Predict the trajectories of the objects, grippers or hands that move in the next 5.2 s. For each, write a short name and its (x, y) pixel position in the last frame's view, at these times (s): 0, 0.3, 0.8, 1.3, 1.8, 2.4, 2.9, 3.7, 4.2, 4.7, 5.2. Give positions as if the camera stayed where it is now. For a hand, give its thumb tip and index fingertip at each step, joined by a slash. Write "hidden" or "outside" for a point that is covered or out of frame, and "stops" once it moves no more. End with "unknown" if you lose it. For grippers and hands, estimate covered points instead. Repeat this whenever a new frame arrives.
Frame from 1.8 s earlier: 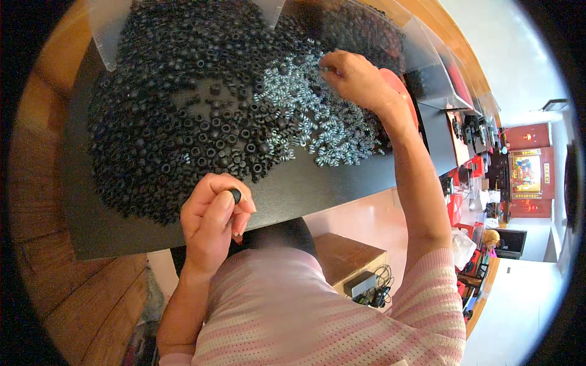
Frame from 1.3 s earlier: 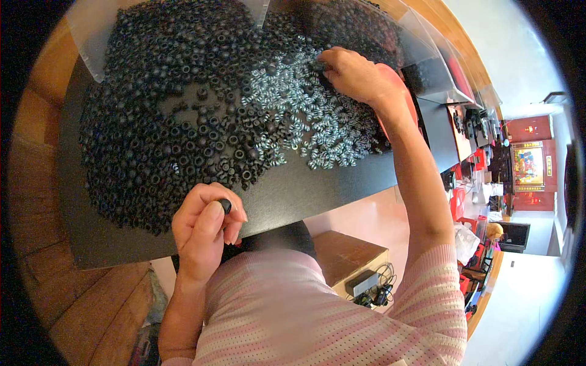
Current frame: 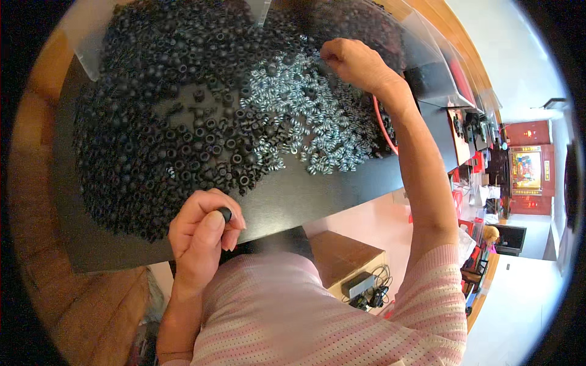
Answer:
black round plastic shell: (224, 214) (224, 215) (226, 214) (222, 210) (208, 196) (200, 187) (204, 196) (217, 200) (220, 201) (211, 201) (214, 200)
small metal spring: hidden hidden hidden hidden (228, 170) hidden hidden hidden hidden (214, 202) (217, 199)
small black plastic plunger: hidden hidden hidden hidden hidden hidden hidden hidden hidden (207, 163) (228, 197)
left hand: (212, 211)/(230, 214) (213, 211)/(230, 218) (216, 212)/(231, 217) (212, 207)/(229, 211) (191, 195)/(214, 195) (181, 186)/(209, 185) (185, 195)/(215, 192) (205, 201)/(223, 201) (206, 201)/(227, 203) (199, 201)/(216, 201) (197, 198)/(218, 197)
right hand: (333, 60)/(326, 56) (334, 65)/(330, 61) (333, 65)/(324, 58) (330, 63)/(327, 56) (244, 174)/(230, 161) (203, 188)/(202, 179) (218, 206)/(198, 181) (195, 99)/(188, 90) (189, 106)/(188, 94) (223, 163)/(205, 157) (238, 201)/(229, 195)

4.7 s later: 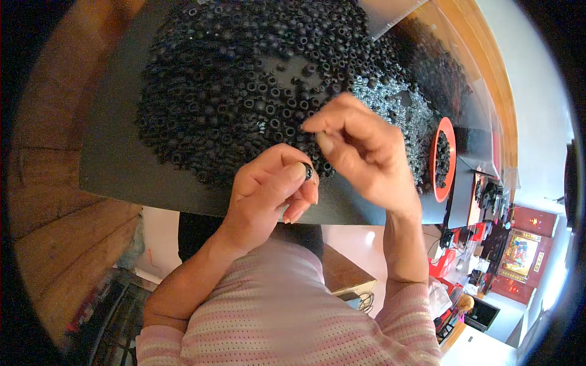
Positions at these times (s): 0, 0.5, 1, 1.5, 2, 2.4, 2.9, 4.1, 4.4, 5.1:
black round plastic shell: (307, 170) (309, 170) (317, 177) (319, 174) (323, 179) (326, 187) (327, 185) (329, 189) (329, 197) (332, 192)
small black plastic plunger: (316, 134) (326, 173) (330, 181) (329, 179) (337, 190) (333, 193) (332, 192) (332, 195) (327, 205) hidden
left hand: (296, 165)/(309, 172) (296, 161)/(311, 170) (306, 168)/(317, 176) (306, 165)/(318, 175) (312, 173)/(323, 182) (316, 178)/(325, 188) (320, 180)/(322, 189) (322, 176)/(321, 196) (325, 180)/(317, 202) (327, 176)/(316, 196)
right hand: (330, 141)/(319, 128) (331, 180)/(331, 171) (334, 191)/(334, 178) (328, 184)/(335, 169) (335, 195)/(345, 183) (329, 196)/(341, 185) (326, 198)/(340, 185) (324, 202)/(336, 181) (324, 216)/(323, 178) (327, 199)/(334, 172)

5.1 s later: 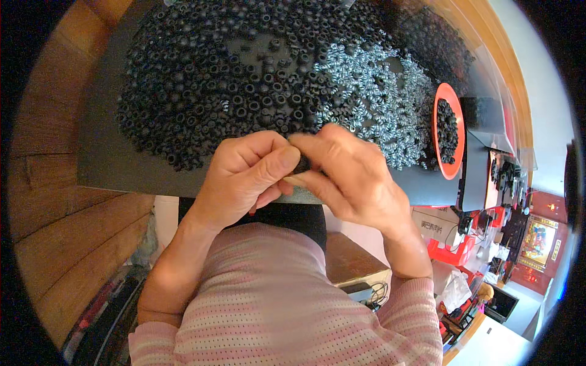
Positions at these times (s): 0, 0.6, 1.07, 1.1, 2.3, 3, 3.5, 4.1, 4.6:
black round plastic shell: (301, 163) (405, 139) hidden hidden hidden hidden hidden hidden hidden
black round plastic shell: hidden hidden hidden hidden (285, 47) (291, 152) (288, 150) (283, 163) (284, 172)
left hand: (291, 144)/(286, 170) (273, 153)/(269, 186) (282, 157)/(279, 186) (283, 158)/(280, 187) (303, 174)/(294, 193) (271, 145)/(291, 142) (269, 141)/(293, 142) (273, 149)/(292, 160) (277, 161)/(285, 178)
right hand: (298, 172)/(299, 140) (395, 145)/(405, 133) (451, 101)/(447, 90) (441, 96)/(438, 84) (290, 51)/(294, 40) (294, 163)/(294, 132) (297, 166)/(296, 135) (391, 111)/(392, 94) (400, 69)/(399, 59)

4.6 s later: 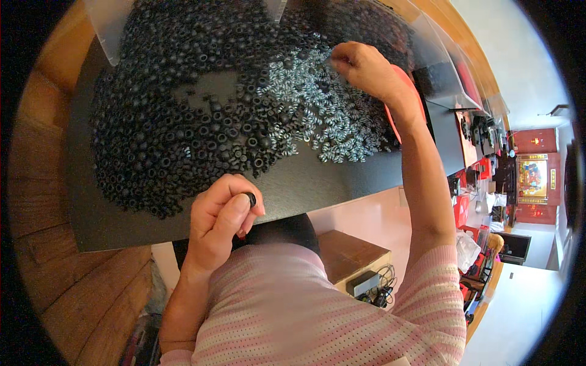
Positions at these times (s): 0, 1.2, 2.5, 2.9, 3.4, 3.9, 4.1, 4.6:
black round plastic shell: (249, 199) (256, 202) (242, 177) (235, 174) (243, 183) (249, 184) (243, 184) (234, 186)
small metal spring: hidden hidden (240, 168) (243, 176) (247, 185) (246, 186) (246, 186) (237, 186)
small black plastic plunger: hidden hidden hidden hidden hidden hidden (199, 99) (241, 169)
left hand: (240, 192)/(253, 204) (252, 198)/(257, 208) (226, 175)/(247, 171) (219, 173)/(238, 166) (234, 184)/(248, 186) (244, 188)/(254, 190) (230, 185)/(247, 183) (218, 183)/(239, 187)
right hand: (340, 65)/(337, 55) (343, 64)/(330, 57) (247, 171)/(242, 172) (257, 184)/(240, 157) (218, 85)/(209, 76) (206, 82)/(199, 73) (209, 99)/(202, 94) (247, 173)/(242, 174)

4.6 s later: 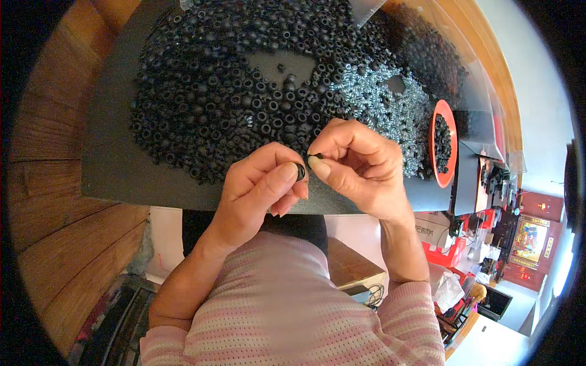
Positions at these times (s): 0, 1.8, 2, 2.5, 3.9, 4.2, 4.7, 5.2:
black round plastic shell: (299, 171) (311, 183) (312, 185) (314, 196) (312, 188) (316, 190) (305, 170) (310, 164)
small black plastic plunger: (316, 156) (320, 190) (319, 192) (313, 204) hidden (315, 197) (314, 171) hidden
left hand: (287, 164)/(301, 173) (300, 170)/(308, 184) (304, 177)/(309, 189) (305, 178)/(298, 199) (301, 172)/(304, 183) (304, 180)/(305, 184) (293, 165)/(301, 175) (303, 163)/(316, 175)
right hand: (320, 162)/(317, 161) (320, 197)/(328, 186) (318, 198)/(327, 186) (307, 212)/(308, 177) (311, 205)/(316, 166) (317, 204)/(318, 169) (312, 181)/(314, 160) (307, 183)/(316, 145)

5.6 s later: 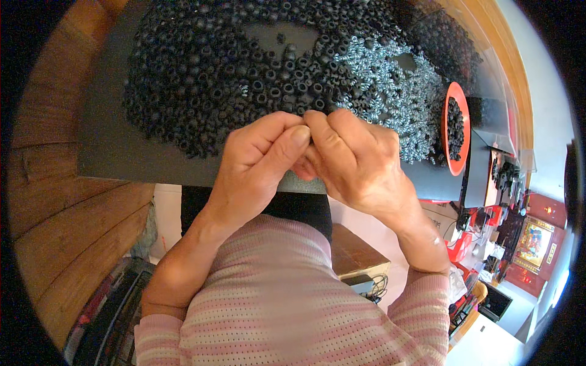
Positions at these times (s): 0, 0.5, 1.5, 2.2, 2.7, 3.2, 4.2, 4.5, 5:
black round plastic shell: hidden hidden hidden hidden hidden hidden hidden (268, 35) (280, 118)
left hand: (303, 128)/(316, 139) (297, 129)/(310, 139) (289, 126)/(302, 137) (282, 129)/(295, 140) (302, 145)/(309, 153) (310, 156)/(314, 165) (321, 170)/(317, 173) (320, 168)/(318, 171) (275, 125)/(293, 130)
right hand: (308, 155)/(315, 120) (302, 159)/(312, 134) (305, 158)/(316, 129) (299, 134)/(307, 149) (474, 94)/(465, 112) (336, 71)/(338, 52) (269, 27)/(262, 18) (282, 37)/(279, 28) (298, 130)/(288, 101)

